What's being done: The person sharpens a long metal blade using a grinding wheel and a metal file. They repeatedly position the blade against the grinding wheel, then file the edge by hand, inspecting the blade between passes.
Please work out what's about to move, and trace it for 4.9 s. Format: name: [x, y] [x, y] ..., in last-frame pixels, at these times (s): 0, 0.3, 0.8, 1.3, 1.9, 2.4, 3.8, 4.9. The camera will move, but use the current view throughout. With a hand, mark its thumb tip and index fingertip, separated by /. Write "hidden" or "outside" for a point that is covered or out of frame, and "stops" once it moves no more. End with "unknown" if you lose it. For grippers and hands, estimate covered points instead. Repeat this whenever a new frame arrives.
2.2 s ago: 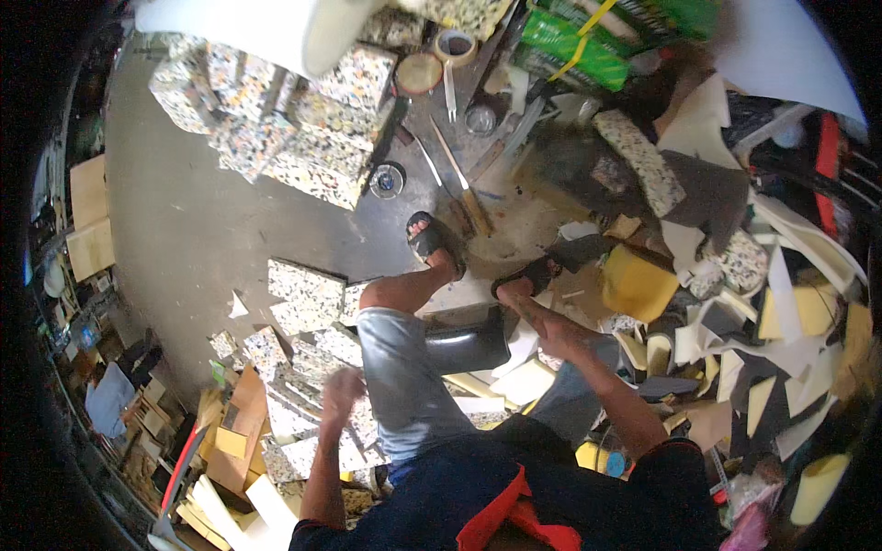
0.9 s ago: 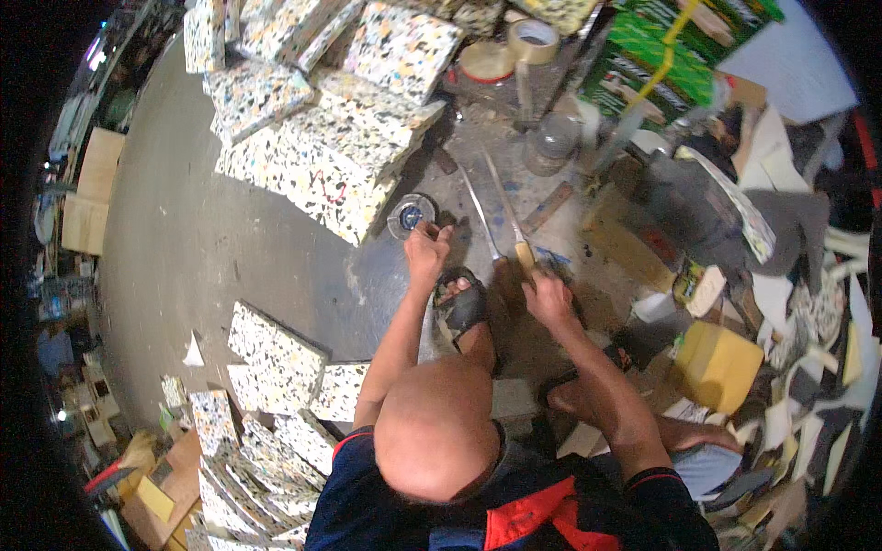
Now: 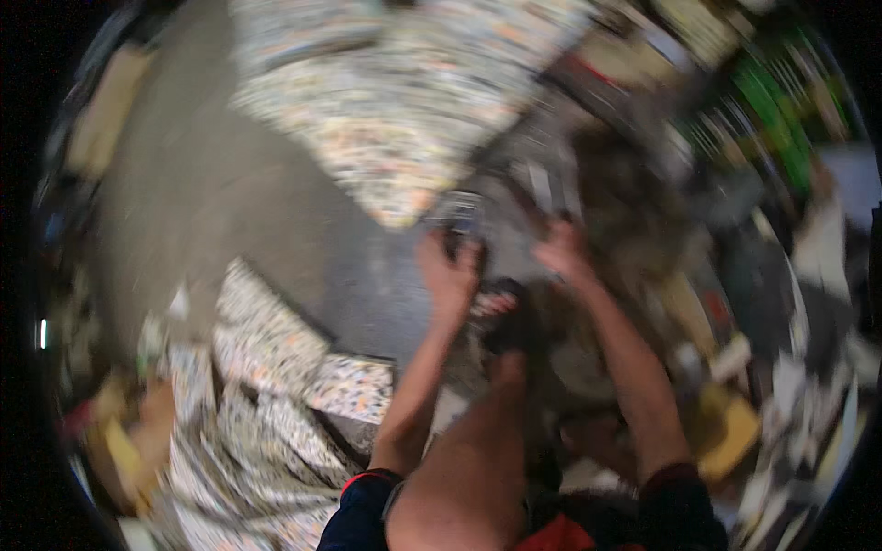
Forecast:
light wooden knife handle: [598, 300] [598, 300] [598, 300] [590, 297] [577, 321] [560, 327] [528, 303] [550, 304]
narrow pointed knife blade: [592, 206] [592, 206] [592, 206] [587, 209] [580, 215] [565, 211] [528, 263] [601, 200]
red and black pliers: hidden [654, 344] [654, 344] [654, 344] [654, 344] [654, 344] [612, 337] [646, 307]
claw hammer with dark wooden handle: [531, 209] [592, 327] [563, 381] [572, 396] stops
left hand: [508, 248]/[484, 231] [479, 250]/[457, 235] [518, 281]/[505, 279] [531, 298]/[517, 293] [566, 291]/[561, 286] [549, 296]/[548, 295] [509, 278]/[507, 293] [539, 292]/[534, 282]
right hand: [552, 246]/[564, 227] [583, 356]/[598, 345] [563, 410]/[574, 391] [571, 317]/[588, 302] [562, 323]/[561, 317] [552, 339]/[552, 337] [582, 350]/[583, 350] [602, 317]/[607, 296]

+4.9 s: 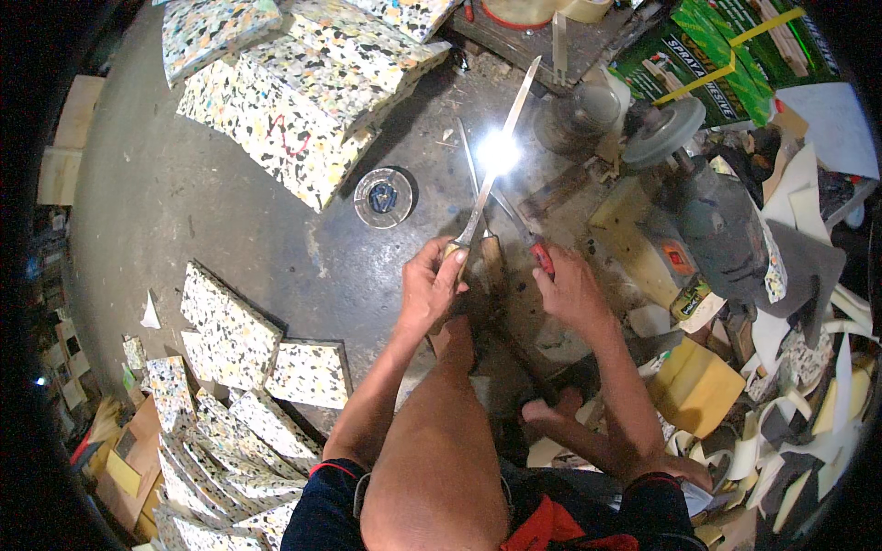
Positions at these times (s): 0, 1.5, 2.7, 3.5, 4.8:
light wooden knife handle: [453, 258] [450, 250] [440, 212] [471, 172] [513, 192]
narrow pointed knife blade: [503, 145] [518, 146] [465, 161] [313, 170] [405, 143]
red and black pliers: [529, 238] [515, 242] [508, 233] [487, 253] [518, 264]
claw hammer with dark wooden handle: [518, 361] [518, 361] [518, 361] [518, 361] [572, 214]
left hand: [460, 251]/[458, 243] [469, 254]/[457, 233] [445, 227]/[421, 206] [408, 236]/[436, 259] [484, 269]/[471, 270]
right hand: [536, 270]/[541, 247] [536, 276]/[542, 242] [503, 275]/[533, 231] [424, 324]/[428, 340] [566, 254]/[577, 207]

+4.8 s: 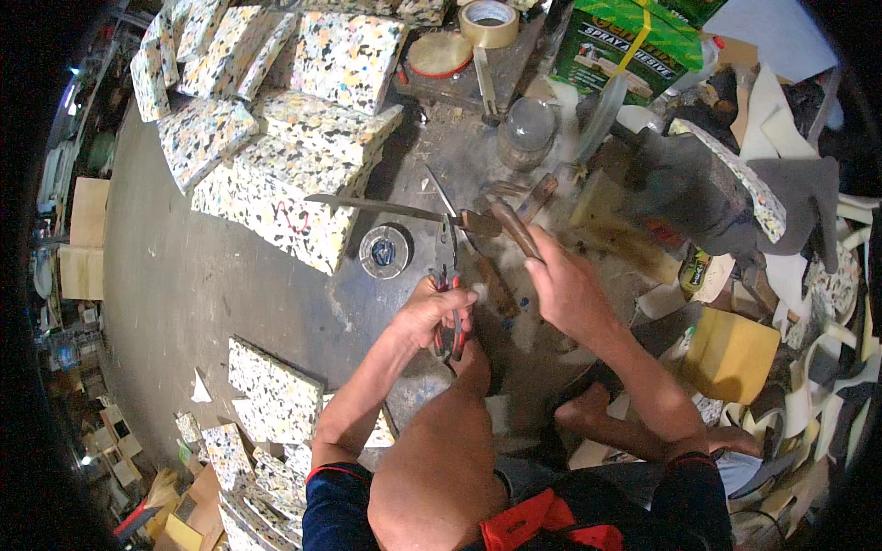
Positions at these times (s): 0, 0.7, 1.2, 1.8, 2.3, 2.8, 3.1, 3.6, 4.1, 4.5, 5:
light wooden knife handle: [481, 223] hidden hidden [495, 223] [488, 216] [497, 217] [495, 236] [491, 226] [498, 221] [501, 194] [501, 209]
narrow pointed knife blade: [379, 207] [404, 185] [422, 169] [420, 177] [408, 176] [404, 168] [396, 171] [390, 176] [384, 171] [386, 191] [385, 198]
red and black pliers: [449, 282] [472, 268] [475, 259] [471, 269] [464, 263] [473, 265] [471, 273] [468, 270] [462, 263] [467, 264] [466, 269]
claw hammer with dark wooden handle: [515, 229] [496, 196] [494, 199] [518, 182] [502, 123] [529, 137] [516, 178] [533, 143] [554, 124] [534, 158] [530, 193]
left hand: [473, 296]/[462, 299] [492, 270]/[483, 276] [495, 267]/[487, 269] [492, 268]/[485, 271] [489, 263]/[482, 266] [498, 272]/[490, 271] [495, 277]/[486, 276] [493, 274]/[484, 276] [488, 266]/[480, 272] [496, 268]/[488, 271] [492, 274]/[480, 275]
right hand: [532, 264]/[531, 220] [524, 246]/[507, 197] [512, 245]/[500, 188] [537, 252]/[531, 193] [531, 212]/[520, 134] [534, 242]/[522, 172] [544, 256]/[538, 190] [548, 254]/[546, 174] [543, 256]/[556, 158] [553, 257]/[553, 186] [550, 258]/[544, 204]

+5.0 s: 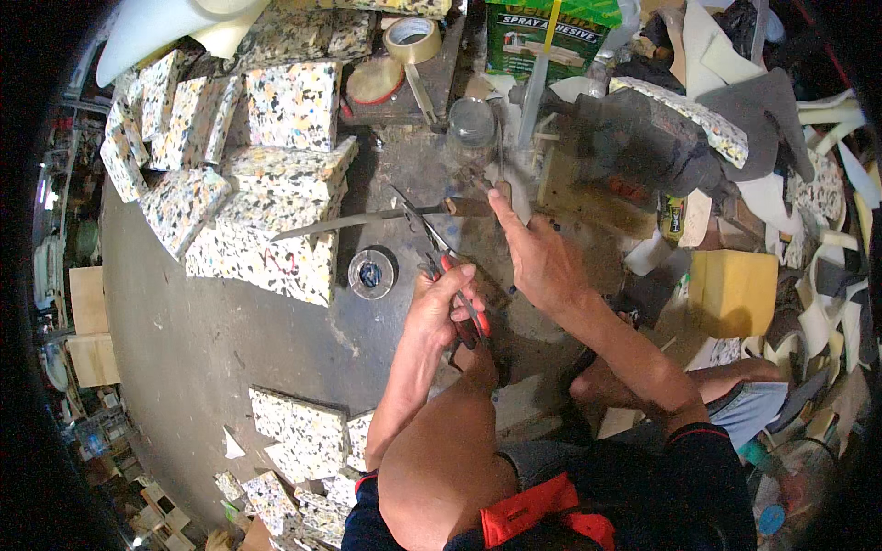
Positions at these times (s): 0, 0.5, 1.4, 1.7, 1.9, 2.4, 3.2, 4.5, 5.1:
light wooden knife handle: [470, 207] [463, 212] [451, 221] [471, 250] [474, 255] [467, 232] [436, 270] [398, 273] [415, 261]
narrow pointed knife blade: [356, 220] [348, 212] [341, 261] [357, 229] [402, 235] [400, 200] [366, 206] stops
wide flat steel blade: [420, 94] [420, 94] [420, 94] [420, 94] [420, 94] [420, 94] [420, 94] [422, 85] [418, 156]
red and black pliers: [444, 269] [446, 262] [401, 315] [406, 305] [416, 300] [424, 280] hidden hidden hidden
claw hammer with dark wooden handle: [482, 185] [455, 200] hidden hidden hidden hidden [528, 278] stops
left hand: [469, 267]/[459, 271] [475, 260]/[464, 267] [409, 306]/[408, 310] [405, 286]/[415, 301] [409, 270]/[419, 280] [422, 278]/[417, 282] [423, 260]/[412, 240] [390, 249]/[395, 241] [425, 229]/[415, 230]
right hand: [520, 240]/[501, 191] [502, 263]/[480, 207] [484, 240]/[456, 225] [481, 243]/[467, 237] [492, 247]/[482, 239] [479, 246]/[468, 236] [447, 252]/[440, 282] [440, 99]/[447, 96] [433, 225]/[439, 225]

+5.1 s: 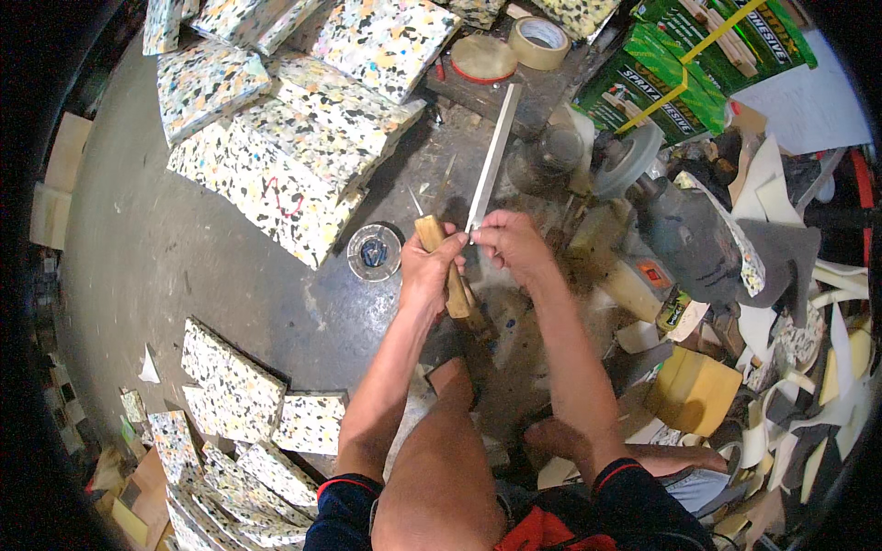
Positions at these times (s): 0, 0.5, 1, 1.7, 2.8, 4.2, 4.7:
light wooden knife handle: [442, 264] [424, 275] [415, 280] [432, 269] [448, 268] [466, 268] [464, 268]
wide flat steel blade: [493, 158] [488, 182] [503, 179] [554, 154] [547, 151] [566, 177] [547, 177]
left hand: [466, 235]/[452, 231] [448, 258]/[434, 256] [443, 263]/[427, 263] [457, 263]/[433, 272] [464, 269]/[444, 268] [470, 275]/[460, 269] [471, 274]/[457, 270]
right hand: [473, 234]/[477, 236] [492, 174]/[490, 180] [506, 170]/[508, 179] [559, 146]/[554, 140] [531, 160]/[529, 163] [556, 185]/[550, 193] [536, 181]/[529, 193]

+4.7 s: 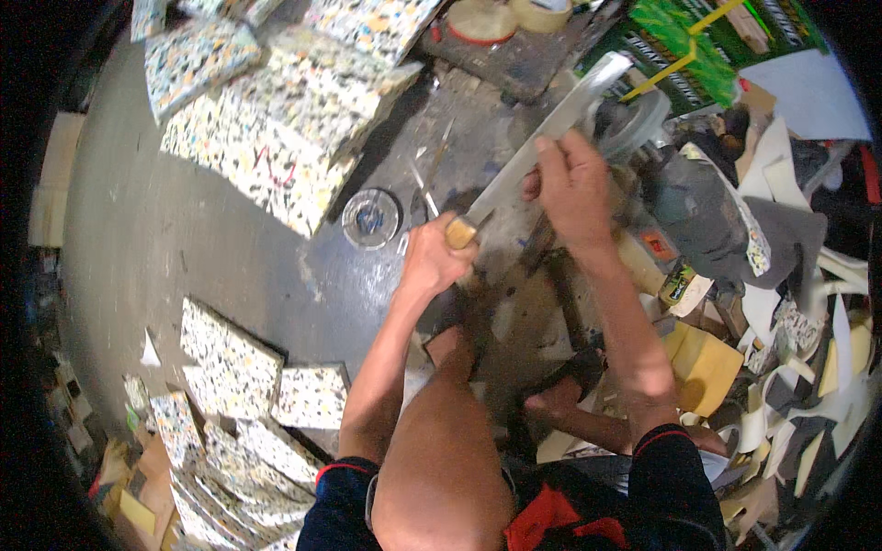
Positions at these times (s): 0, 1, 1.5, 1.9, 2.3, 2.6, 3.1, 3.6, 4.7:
light wooden knife handle: [460, 233] [440, 271] [472, 265] [490, 259] [488, 214] [476, 195] hidden hidden hidden
wide flat steel blade: [547, 138] [470, 114] [458, 82] [451, 55] [505, 73] [472, 65] [458, 108] [476, 106] [476, 102]
claw hammer with dark wooden handle: [568, 314] [553, 269] [560, 295] [574, 293] [527, 210] [506, 192] [515, 203] [659, 167] [627, 109]
left hand: [468, 239]/[454, 234] [478, 251]/[455, 238] [479, 223]/[489, 201] [499, 227]/[510, 194] [508, 211]/[512, 182] [453, 149]/[442, 112] [460, 137]/[449, 137] [469, 131]/[456, 130] [467, 126]/[454, 128]
right hand: [535, 140]/[528, 153] [545, 282]/[563, 273] [558, 322]/[573, 312] [544, 324]/[562, 318] [479, 234]/[498, 223] [469, 221]/[486, 216] [499, 234]/[510, 224] [647, 239]/[663, 156] [652, 174]/[604, 71]

